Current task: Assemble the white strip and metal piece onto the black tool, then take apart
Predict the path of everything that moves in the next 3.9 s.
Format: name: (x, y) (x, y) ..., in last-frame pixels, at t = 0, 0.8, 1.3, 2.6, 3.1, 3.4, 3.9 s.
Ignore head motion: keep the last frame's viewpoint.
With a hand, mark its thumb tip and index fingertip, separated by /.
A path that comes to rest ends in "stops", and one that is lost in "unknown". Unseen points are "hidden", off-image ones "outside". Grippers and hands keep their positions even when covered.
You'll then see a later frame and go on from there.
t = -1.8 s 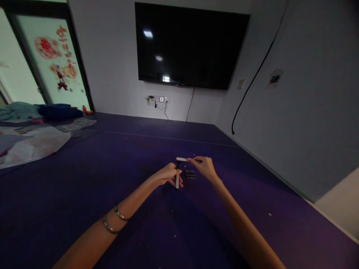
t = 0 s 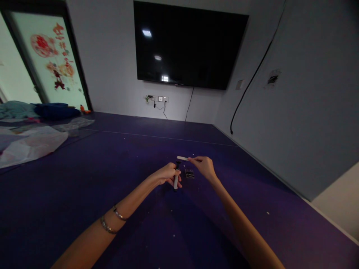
black and grey razor handle: (176, 178) (176, 178) (176, 177) (173, 161) (175, 163) stops
white toothbrush-like strip: (187, 159) (188, 159) (188, 161) (201, 162) (182, 186) stops
left hand: (181, 173)/(181, 173) (180, 173)/(181, 173) (181, 171)/(181, 172) (178, 157)/(178, 157) (181, 160)/(181, 159) stops
right hand: (189, 158)/(190, 162) (190, 158)/(192, 161) (191, 160)/(193, 166) (199, 156)/(197, 163) (183, 179)/(184, 181) (181, 180)/(183, 180) (192, 169)/(190, 170)

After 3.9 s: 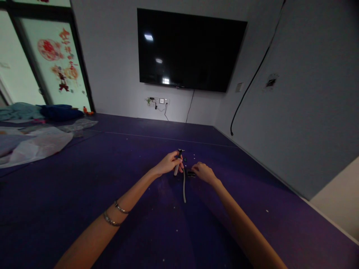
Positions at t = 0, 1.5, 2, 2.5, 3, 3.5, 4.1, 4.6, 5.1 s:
black and grey razor handle: (178, 164) (178, 167) (181, 171) (182, 172) (181, 173) (181, 173) (182, 174) (179, 168) (174, 158)
metal razor blade cartridge: hidden (189, 164) (188, 158) (186, 156) (185, 158) (185, 159) (186, 159) (184, 154) (175, 144)
left hand: (183, 160)/(182, 159) (185, 164)/(181, 162) (188, 172)/(185, 169) (189, 171)/(184, 172) (188, 170)/(184, 172) (187, 171)/(184, 173) (189, 172)/(184, 174) (187, 165)/(182, 165) (178, 151)/(179, 154)
right hand: (193, 168)/(192, 170) (193, 167)/(189, 165) (193, 161)/(189, 159) (190, 159)/(186, 158) (189, 160)/(186, 158) (189, 161)/(185, 160) (190, 162)/(185, 160) (190, 157)/(187, 151) (183, 165)/(183, 168)

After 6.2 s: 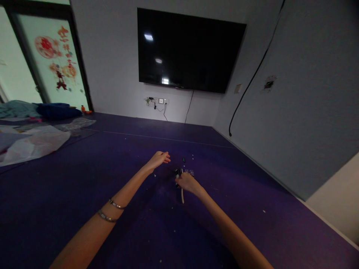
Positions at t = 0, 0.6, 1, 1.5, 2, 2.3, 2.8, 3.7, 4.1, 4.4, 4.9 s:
left hand: (168, 152)/(171, 158) (170, 154)/(172, 160) (171, 164)/(173, 163) (179, 161)/(179, 157) (184, 163)/(186, 158) (186, 163)/(187, 159) (184, 153)/(183, 150) (181, 157)/(187, 154) (181, 156)/(186, 154) (181, 157)/(187, 155) (177, 153)/(181, 153)
right hand: (177, 179)/(178, 184) (177, 178)/(179, 183) (201, 167)/(201, 173) (202, 170)/(203, 173) (202, 170)/(203, 173) (202, 170)/(203, 173) (202, 170)/(203, 174) (202, 151)/(200, 150) (189, 159)/(186, 155) (189, 159)/(187, 157) (192, 160)/(191, 159)

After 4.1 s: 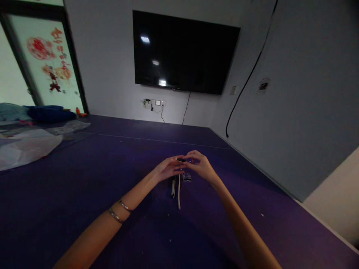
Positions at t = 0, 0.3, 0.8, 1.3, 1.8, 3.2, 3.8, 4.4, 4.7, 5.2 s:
black and grey razor handle: (173, 187) (173, 187) (173, 187) (173, 187) (173, 187) (173, 182) (174, 176) (190, 175) (225, 183) (236, 190)
metal razor blade cartridge: (173, 174) (173, 174) (173, 174) (173, 174) (173, 174) (174, 174) (173, 166) (189, 161) (220, 170) (230, 179)
dark razor blade cartridge: (181, 160) (181, 160) (186, 162) (187, 175) (187, 176) hidden hidden hidden hidden hidden
left hand: (177, 160)/(183, 157) (177, 160)/(183, 159) (174, 156)/(177, 156) (165, 153)/(167, 152) (163, 152)/(165, 154) (178, 189)/(173, 187) (176, 181)/(172, 183) (190, 181)/(182, 185) (188, 188)/(179, 191) (187, 190)/(180, 189)
right hand: (185, 162)/(183, 158) (186, 163)/(183, 161) (189, 163)/(187, 162) (191, 175)/(188, 175) (190, 176)/(187, 176) (187, 167)/(183, 168) (188, 173)/(186, 172) (191, 171)/(190, 171) (223, 179)/(223, 181) (236, 188)/(237, 191)

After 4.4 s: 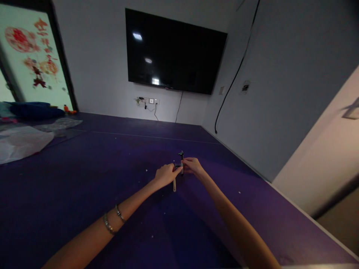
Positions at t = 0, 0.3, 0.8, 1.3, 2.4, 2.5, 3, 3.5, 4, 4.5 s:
black and grey razor handle: (182, 164) (211, 170) (221, 176) (221, 177) hidden hidden (221, 176) stops
white toothbrush-like strip: (174, 182) (174, 182) (174, 177) (173, 177) (198, 171) (206, 169) (231, 179) (229, 180) stops
razor cartridge pack: (179, 167) (179, 167) (179, 167) (179, 167) (179, 167) (179, 167) (179, 167) (179, 167) (185, 167) (197, 174)
metal razor blade cartridge: (181, 153) (208, 161) (216, 168) (215, 168) hidden hidden (215, 168) stops
left hand: (181, 168)/(174, 173) (180, 175)/(172, 179) (179, 177)/(173, 178) (175, 177)/(172, 178) (199, 174)/(193, 175) (196, 173)/(190, 173) (180, 170)/(179, 163) (180, 169)/(180, 163) (186, 171)/(188, 162) (200, 180)/(201, 166)
right hand: (182, 161)/(181, 162) (210, 167)/(210, 169) (220, 175)/(221, 177) (219, 172)/(218, 173) (198, 164)/(198, 162) (206, 163)/(204, 161) (228, 174)/(226, 174) (225, 174)/(223, 175) (219, 167)/(216, 163) (201, 182)/(194, 169)

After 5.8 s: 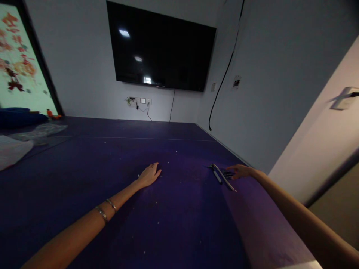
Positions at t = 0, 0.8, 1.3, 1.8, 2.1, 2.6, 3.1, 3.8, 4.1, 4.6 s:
left hand: (161, 170)/(160, 164) (159, 169)/(158, 161) (142, 171)/(140, 165) (139, 172)/(137, 163) (136, 174)/(135, 163) unknown
right hand: (234, 180)/(226, 171) (220, 167)/(219, 164) (188, 179)/(188, 170) (186, 180)/(187, 173) unknown

